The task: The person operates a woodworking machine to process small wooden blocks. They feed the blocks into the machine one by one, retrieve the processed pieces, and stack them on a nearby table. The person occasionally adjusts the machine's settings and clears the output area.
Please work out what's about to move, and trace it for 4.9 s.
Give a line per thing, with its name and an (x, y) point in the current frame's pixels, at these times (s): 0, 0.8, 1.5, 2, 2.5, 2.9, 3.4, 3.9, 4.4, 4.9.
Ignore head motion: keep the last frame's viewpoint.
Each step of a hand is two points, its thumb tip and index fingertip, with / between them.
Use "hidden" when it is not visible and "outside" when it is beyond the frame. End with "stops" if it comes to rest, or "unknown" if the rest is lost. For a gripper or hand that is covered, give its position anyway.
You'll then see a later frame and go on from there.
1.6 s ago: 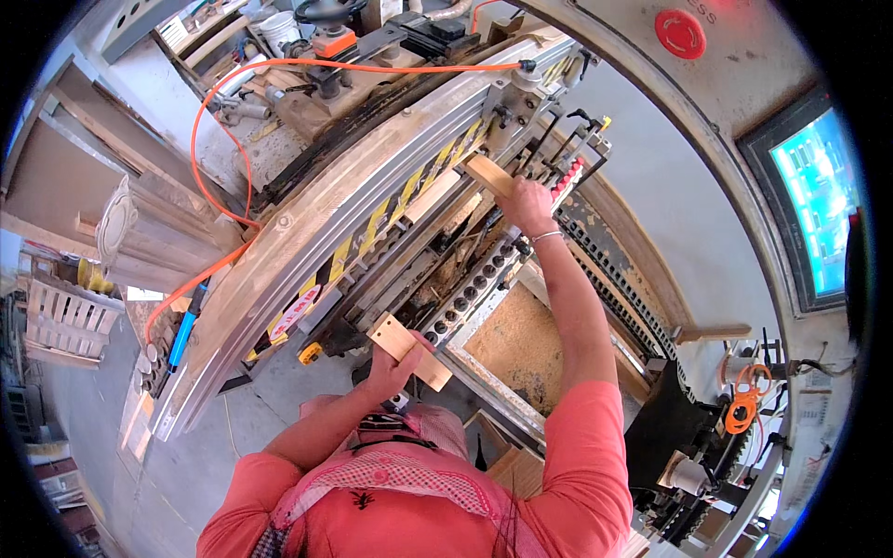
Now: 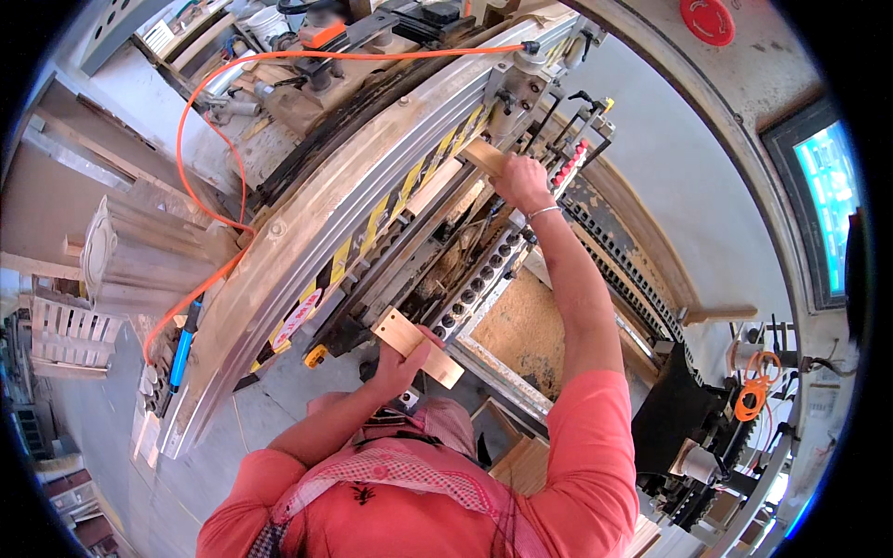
small wooden block: (417, 347) (371, 361) (177, 344) (199, 314) (191, 315) hidden hidden hidden hidden hidden
small wooden block: (497, 163) (499, 157) (521, 158) (516, 161) (511, 164) (498, 164) (498, 165) (493, 164) stops
left hand: (426, 345)/(432, 343) (375, 362)/(375, 345) (175, 343)/(182, 337) (190, 314)/(195, 311) (200, 360)/(197, 356) (401, 368)/(400, 347) stops
right hand: (495, 180)/(511, 171) (498, 173)/(516, 169) (510, 170)/(527, 157) (529, 164)/(538, 157) (500, 175)/(518, 164) (496, 178)/(512, 168) (501, 175)/(507, 171) (493, 180)/(508, 170) (493, 183)/(502, 179) (492, 182)/(500, 177)

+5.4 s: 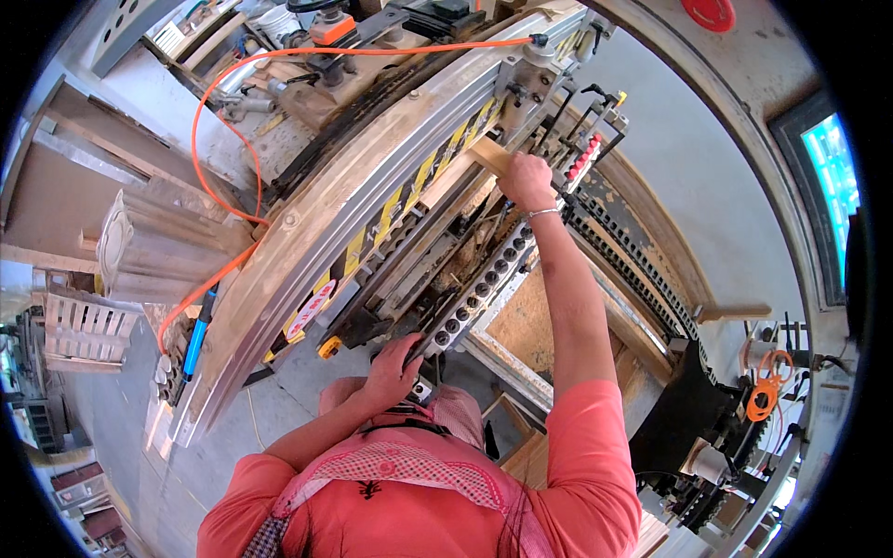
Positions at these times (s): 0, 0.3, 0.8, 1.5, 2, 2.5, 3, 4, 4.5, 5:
small wooden block: hidden hidden hidden hidden hidden (567, 542) (573, 527) (525, 409) (530, 193) (514, 166)
left hand: (419, 359)/(418, 336) (419, 360)/(417, 336) (419, 359)/(418, 336) (419, 362)/(419, 338) (406, 355)/(408, 334) (414, 342)/(420, 319) (416, 336)/(423, 313) (421, 344)/(427, 321) (414, 359)/(417, 335) (423, 351)/(421, 323)
right hand: (510, 176)/(515, 173) (510, 177)/(517, 173) (507, 178)/(515, 172) (505, 178)/(511, 174) (493, 173)/(495, 170) (535, 379)/(551, 373) (562, 515)/(568, 526) (518, 397)/(545, 390) (529, 216)/(548, 202) (517, 184)/(533, 170)

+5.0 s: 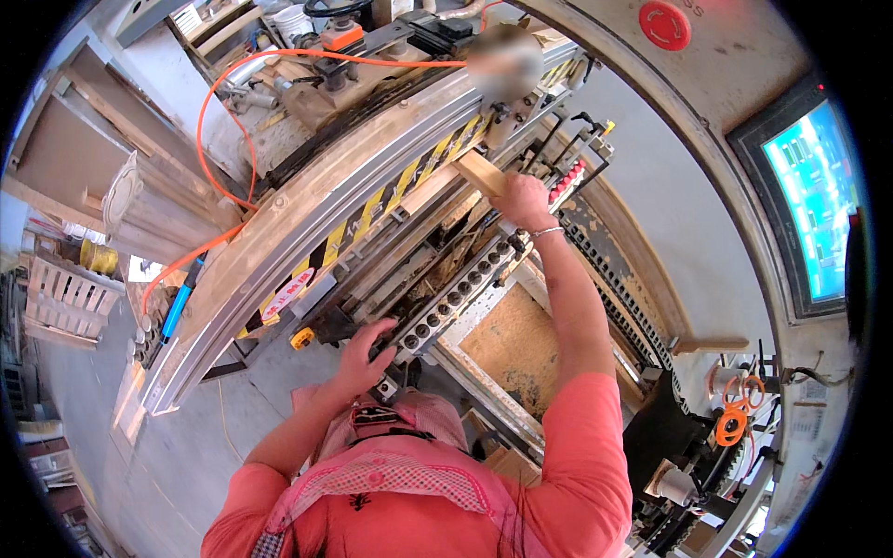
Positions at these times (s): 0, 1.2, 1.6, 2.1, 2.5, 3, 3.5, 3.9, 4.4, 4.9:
left hand: (391, 350)/(391, 323) (419, 334)/(415, 314) (424, 332)/(419, 312) (414, 333)/(410, 310) (414, 334)/(410, 312) (415, 334)/(412, 314) (417, 334)/(412, 311) (416, 333)/(412, 311) stops

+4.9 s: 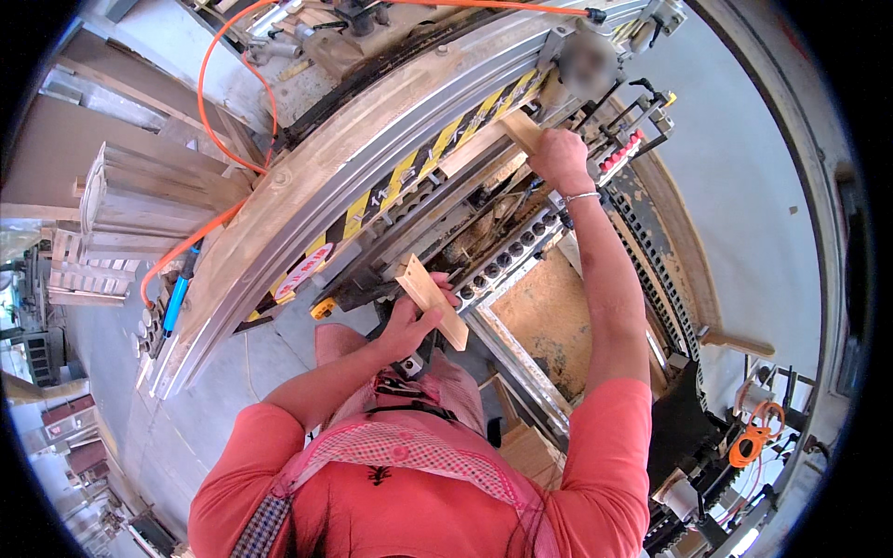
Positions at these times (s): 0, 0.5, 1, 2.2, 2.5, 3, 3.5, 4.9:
small wooden block: (433, 303) (440, 300) (452, 298) (443, 297) (442, 297) (442, 297) (437, 299) (342, 347)
left hand: (441, 309)/(445, 278) (448, 307)/(449, 282) (461, 303)/(456, 280) (453, 305)/(451, 286) (452, 303)/(451, 286) (453, 305)/(451, 286) (446, 306)/(449, 288) (321, 342)/(338, 330)
right hand: (542, 155)/(547, 151) (531, 155)/(550, 148) (538, 153)/(557, 149) (530, 153)/(547, 147) (530, 153)/(548, 145) (534, 154)/(547, 148) (540, 150)/(557, 143) (546, 143)/(564, 136)

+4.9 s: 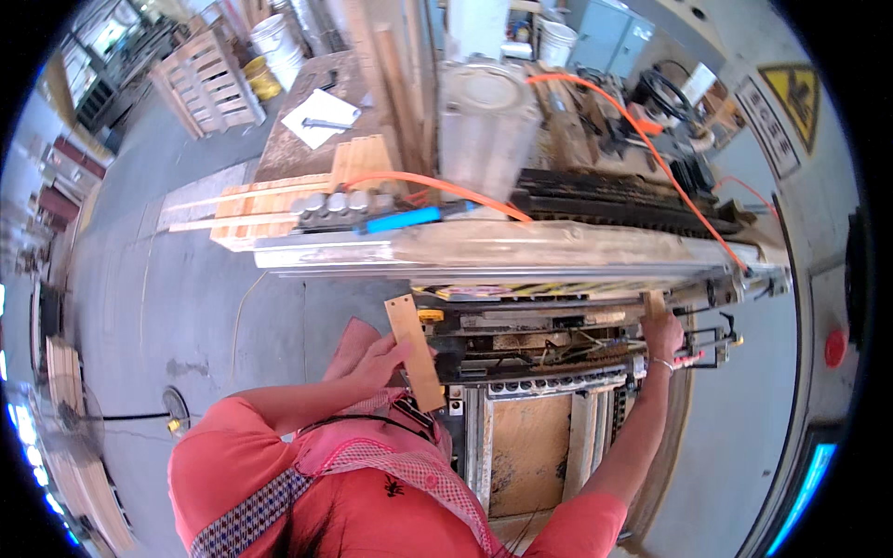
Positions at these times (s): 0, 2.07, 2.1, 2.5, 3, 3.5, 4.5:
small wooden block: (414, 353) (357, 189) (358, 189) (355, 188) hidden hidden hidden
left hand: (412, 338)/(426, 339) (357, 146)/(359, 147) (356, 146)/(359, 146) (341, 154)/(337, 145) (358, 350)/(371, 349) (370, 478)/(373, 481) (364, 532)/(363, 529)
right hand: (647, 316)/(660, 320) (351, 238)/(352, 238) (352, 238)/(352, 239) (344, 272)/(352, 277) (388, 433)/(395, 436) outside outside

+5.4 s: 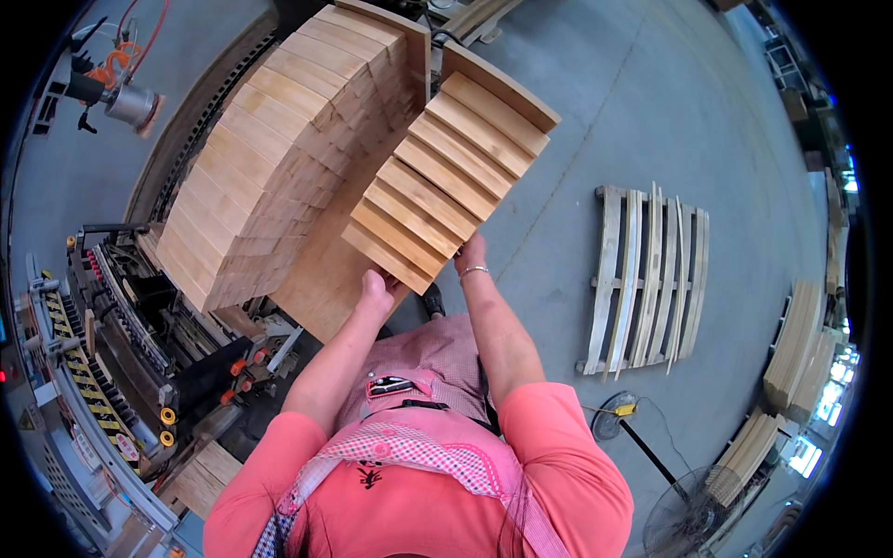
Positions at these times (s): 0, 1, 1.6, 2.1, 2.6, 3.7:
stack of wooden blocks: (412, 225) (402, 229) (397, 235) (398, 246) (391, 313) (394, 335)
left hand: (377, 259)/(389, 250) (366, 259)/(382, 254) (366, 266)/(383, 256) (373, 273)/(384, 259) (377, 328)/(385, 312) (388, 348)/(386, 333)
right hand: (470, 225)/(461, 223) (462, 230)/(456, 231) (445, 234)/(439, 217) (435, 242)/(432, 220) (432, 274)/(422, 270) (436, 290)/(428, 290)

